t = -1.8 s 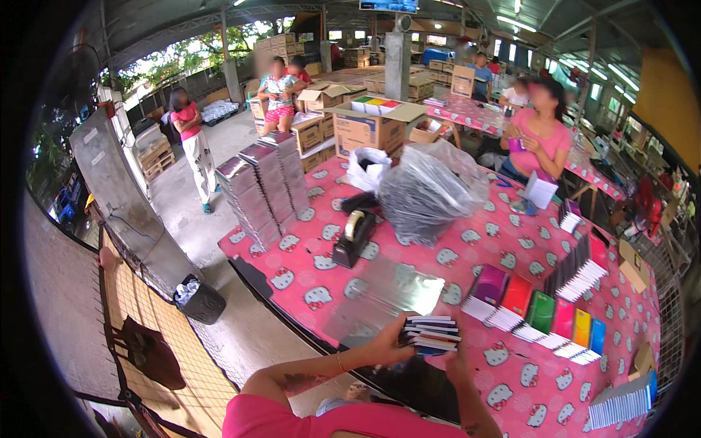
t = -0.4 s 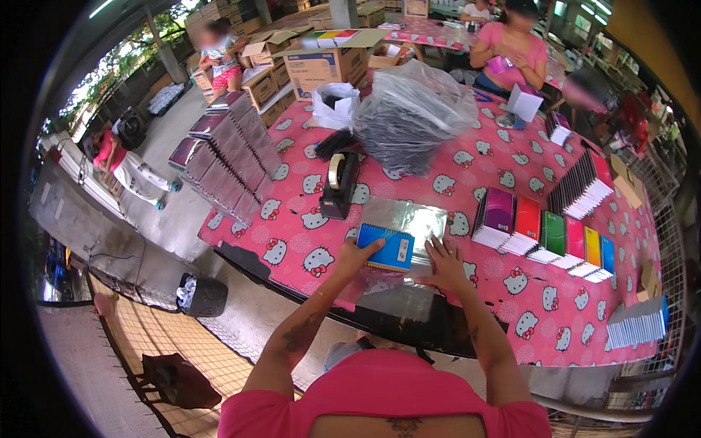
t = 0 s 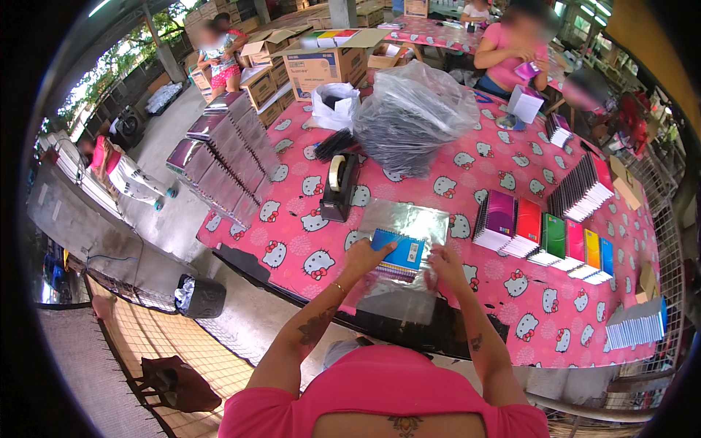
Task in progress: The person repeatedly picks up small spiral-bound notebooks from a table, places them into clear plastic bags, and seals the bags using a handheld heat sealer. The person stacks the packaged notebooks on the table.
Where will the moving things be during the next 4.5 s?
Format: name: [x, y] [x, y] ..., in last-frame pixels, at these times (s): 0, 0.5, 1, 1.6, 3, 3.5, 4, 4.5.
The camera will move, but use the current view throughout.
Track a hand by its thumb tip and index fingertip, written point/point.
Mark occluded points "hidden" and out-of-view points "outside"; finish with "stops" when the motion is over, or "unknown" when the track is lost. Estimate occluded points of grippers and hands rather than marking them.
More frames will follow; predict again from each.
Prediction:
clear plastic wrapping sheet: [401, 261] [394, 260] [389, 257] [390, 257] [384, 247] [387, 252] stops
left hand: [394, 245]/[369, 250] [367, 291]/[365, 282] [367, 292]/[367, 290] [360, 274]/[360, 271] [406, 219]/[410, 210] [405, 214]/[411, 206] [401, 263]/[402, 254] [393, 270]/[402, 249]
right hand: [426, 260]/[429, 247] [418, 299]/[419, 295] [413, 306]/[412, 301] [422, 291]/[422, 287] [390, 281]/[391, 262] [389, 283]/[390, 262] [385, 287]/[388, 266] [415, 262]/[421, 240]

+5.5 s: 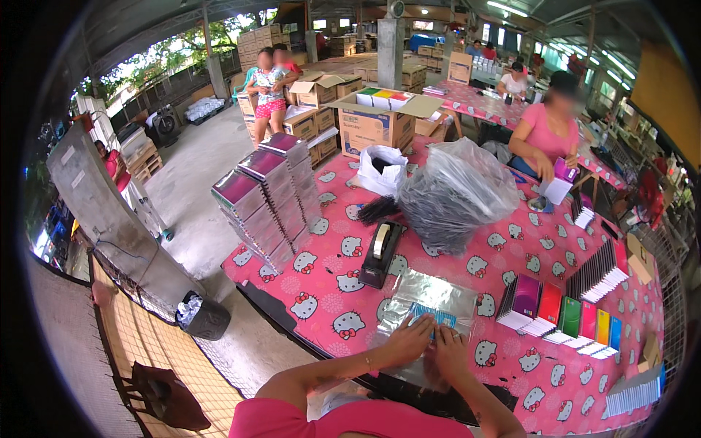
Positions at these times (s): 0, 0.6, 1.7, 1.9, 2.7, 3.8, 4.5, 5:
stack of small spiral notebooks: [432, 323] [428, 326] [429, 322] [428, 318] [419, 324] stops
clear plastic wrapping sheet: [429, 323] [425, 326] [429, 323] [428, 319] [416, 320] [414, 313] [422, 315] [422, 312]
left hand: [424, 344]/[431, 321] [370, 267]/[369, 266] [427, 341]/[418, 329] [436, 343]/[445, 327] [372, 267]/[367, 264] [406, 304]/[412, 296] [430, 299]/[435, 277] [418, 306]/[418, 292]
right hand: [433, 346]/[438, 328] [436, 347]/[438, 335] [433, 339]/[438, 321] [449, 304]/[446, 298] [426, 323]/[429, 310] [412, 320]/[415, 304] [428, 338]/[428, 314] [430, 307]/[427, 290]

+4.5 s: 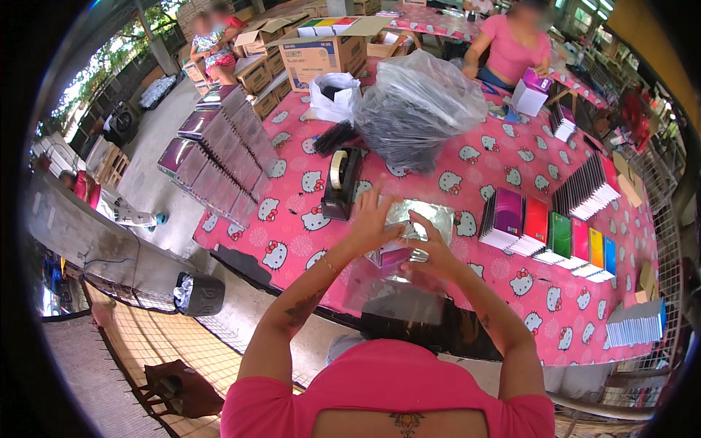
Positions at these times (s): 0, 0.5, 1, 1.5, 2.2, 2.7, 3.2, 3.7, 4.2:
stack of small spiral notebooks: [392, 251] [394, 248] [393, 253] [393, 248] [396, 250] [394, 249] [392, 250] [415, 250] [405, 263]
clear plastic wrapping sheet: [393, 243] [394, 239] [394, 244] [393, 241] [395, 243] [394, 243] [392, 244] [415, 249] [403, 261]
left hand: [400, 224]/[400, 199] [387, 233]/[386, 218] [390, 243]/[388, 224] [334, 198]/[326, 193] [328, 203]/[330, 202] [389, 227]/[387, 218] [400, 229]/[393, 213] [404, 262]/[390, 238] [367, 221]/[363, 207]
right hand: [405, 267]/[400, 241] [401, 233]/[396, 214] [403, 244]/[403, 227] [402, 234]/[405, 217] [405, 233]/[407, 218] [403, 232]/[407, 217] [407, 232]/[410, 220] [420, 262]/[412, 249] [435, 260]/[435, 244]

